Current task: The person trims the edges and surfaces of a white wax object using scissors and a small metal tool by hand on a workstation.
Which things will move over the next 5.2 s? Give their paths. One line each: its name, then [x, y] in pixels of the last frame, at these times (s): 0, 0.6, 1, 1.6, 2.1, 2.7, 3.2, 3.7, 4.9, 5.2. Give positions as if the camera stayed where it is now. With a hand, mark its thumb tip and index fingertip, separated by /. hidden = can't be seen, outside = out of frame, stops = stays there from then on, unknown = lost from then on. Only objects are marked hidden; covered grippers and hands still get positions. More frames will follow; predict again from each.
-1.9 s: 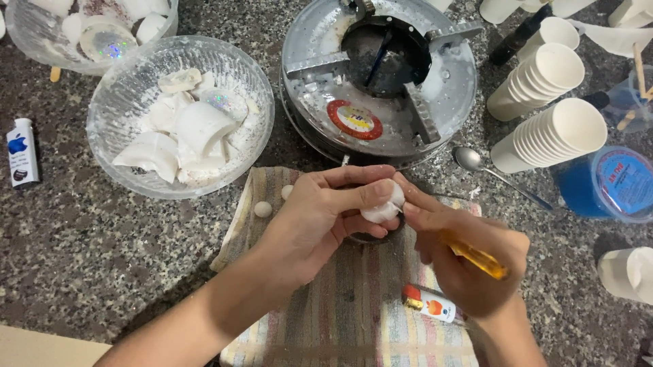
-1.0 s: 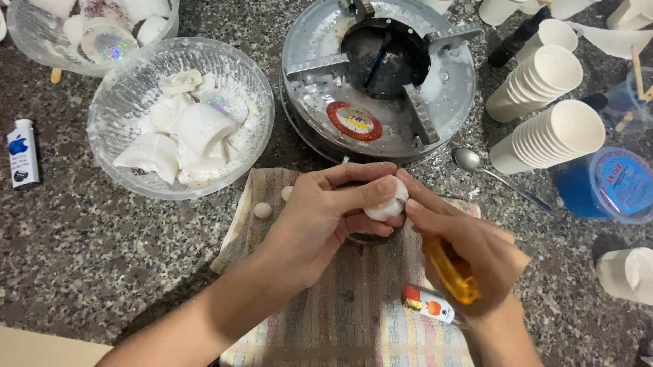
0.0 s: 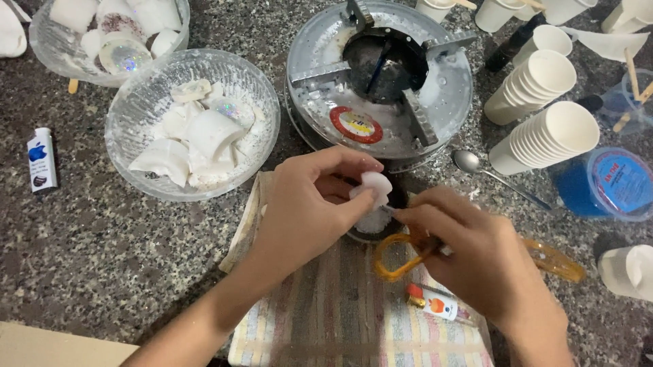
white flower-shaped wax piece: [373, 190] [379, 189] [390, 184] [386, 186] [387, 200] [388, 206] [384, 206] [383, 212] stops
orange-handled scissors: [449, 247] [465, 237] [483, 205] [477, 206] [469, 213] [463, 222] [456, 228] [458, 227] [462, 219] [461, 221]
left hand: [382, 184]/[383, 173] [381, 199]/[389, 170] [396, 213]/[395, 160] [396, 207]/[392, 164] [390, 198]/[396, 181] [392, 200]/[402, 191] [388, 196]/[393, 182] [389, 203]/[394, 185] stops
right hand: [433, 231]/[398, 219] [445, 216]/[427, 211] [448, 191]/[453, 181] [438, 195]/[437, 190] [430, 209]/[427, 207] [426, 211]/[421, 209] [418, 213]/[412, 214] [411, 217]/[411, 228] [415, 221]/[413, 227] [415, 221]/[408, 228]

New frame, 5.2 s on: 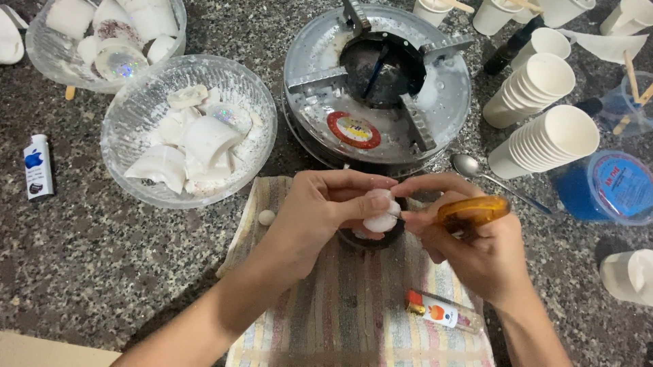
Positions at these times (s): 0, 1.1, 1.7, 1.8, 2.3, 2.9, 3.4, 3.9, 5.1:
white flower-shaped wax piece: [381, 210] [384, 206] [380, 207] [382, 205] [385, 204] [385, 198] [383, 195] [379, 196] [379, 201]
orange-handled scissors: [457, 217] [465, 218] [456, 217] [461, 217] [462, 220] [462, 218] [475, 210] [446, 213] [441, 215]
left hand: [389, 201]/[393, 183] [387, 192]/[396, 179] [387, 193]/[393, 180] [388, 192]/[393, 178] [391, 192]/[395, 174] [389, 191]/[394, 169] [380, 205]/[392, 176] [393, 203]/[389, 185] [389, 207]/[388, 192]
right hand: [412, 217]/[405, 225] [425, 209]/[427, 223] [413, 214]/[420, 234] [416, 211]/[425, 227] [422, 207]/[416, 213] [421, 208]/[421, 215] [430, 211]/[431, 207] [417, 214]/[407, 201] [412, 217]/[400, 210]

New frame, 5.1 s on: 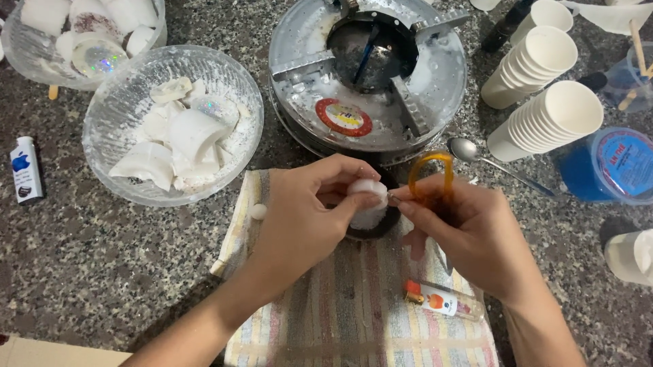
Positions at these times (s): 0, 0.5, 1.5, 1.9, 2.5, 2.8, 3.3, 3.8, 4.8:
orange-handled scissors: [434, 206] [437, 209] [446, 207] stops

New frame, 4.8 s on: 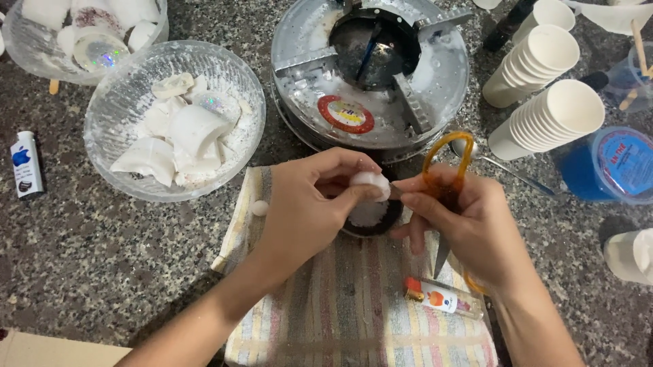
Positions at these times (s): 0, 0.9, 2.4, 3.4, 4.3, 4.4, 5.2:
left hand: [374, 187]/[376, 177] [374, 190]/[378, 174] [370, 186]/[377, 172] [374, 189]/[377, 175] [381, 186]/[375, 170] [376, 183]/[373, 173] [373, 187]/[366, 187]

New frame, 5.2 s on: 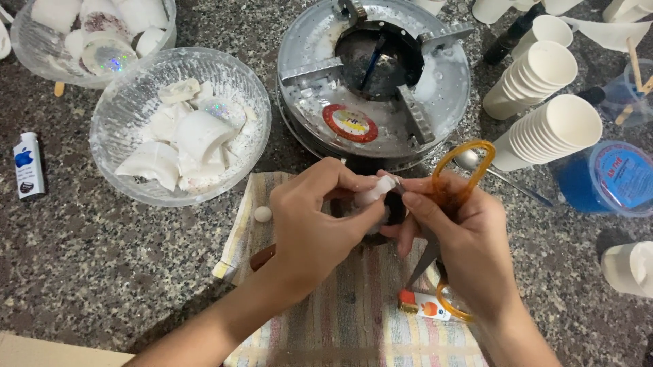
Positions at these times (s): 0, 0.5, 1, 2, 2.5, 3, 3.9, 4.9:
orange-handled scissors: [446, 206] [444, 209] [442, 208] [440, 214] [442, 214] [444, 211] [444, 212] [463, 212]
left hand: [376, 189]/[371, 190] [374, 191]/[367, 197] [376, 188]/[365, 195] [377, 190]/[367, 199] [378, 193]/[369, 200] [379, 193]/[370, 201] [378, 188]/[372, 172] [375, 196]/[375, 174]
right hand: [408, 195]/[401, 193] [405, 197]/[398, 197] [403, 196]/[401, 198] [401, 200]/[398, 204] [401, 199]/[398, 203] [406, 197]/[403, 202] [414, 198]/[411, 198] [411, 206]/[443, 215]

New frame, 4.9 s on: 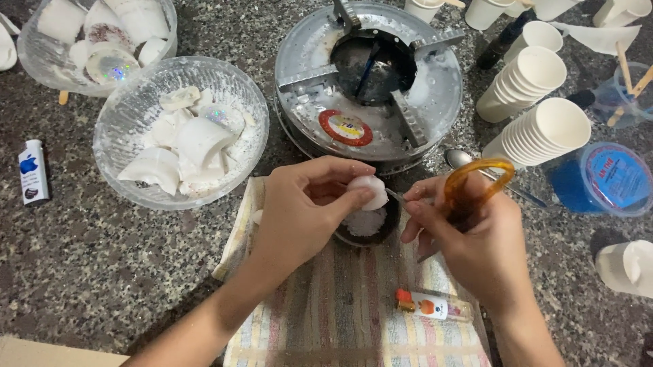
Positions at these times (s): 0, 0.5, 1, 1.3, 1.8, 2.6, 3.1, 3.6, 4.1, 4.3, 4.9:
right hand: [409, 204]/[440, 211] [413, 210]/[445, 217] [414, 207]/[444, 223] [414, 207]/[445, 223] [413, 209]/[449, 222] [413, 209]/[450, 221] [412, 212]/[450, 225] [411, 213]/[449, 224] [405, 215]/[444, 228] [404, 219]/[444, 233] [414, 212]/[454, 221]

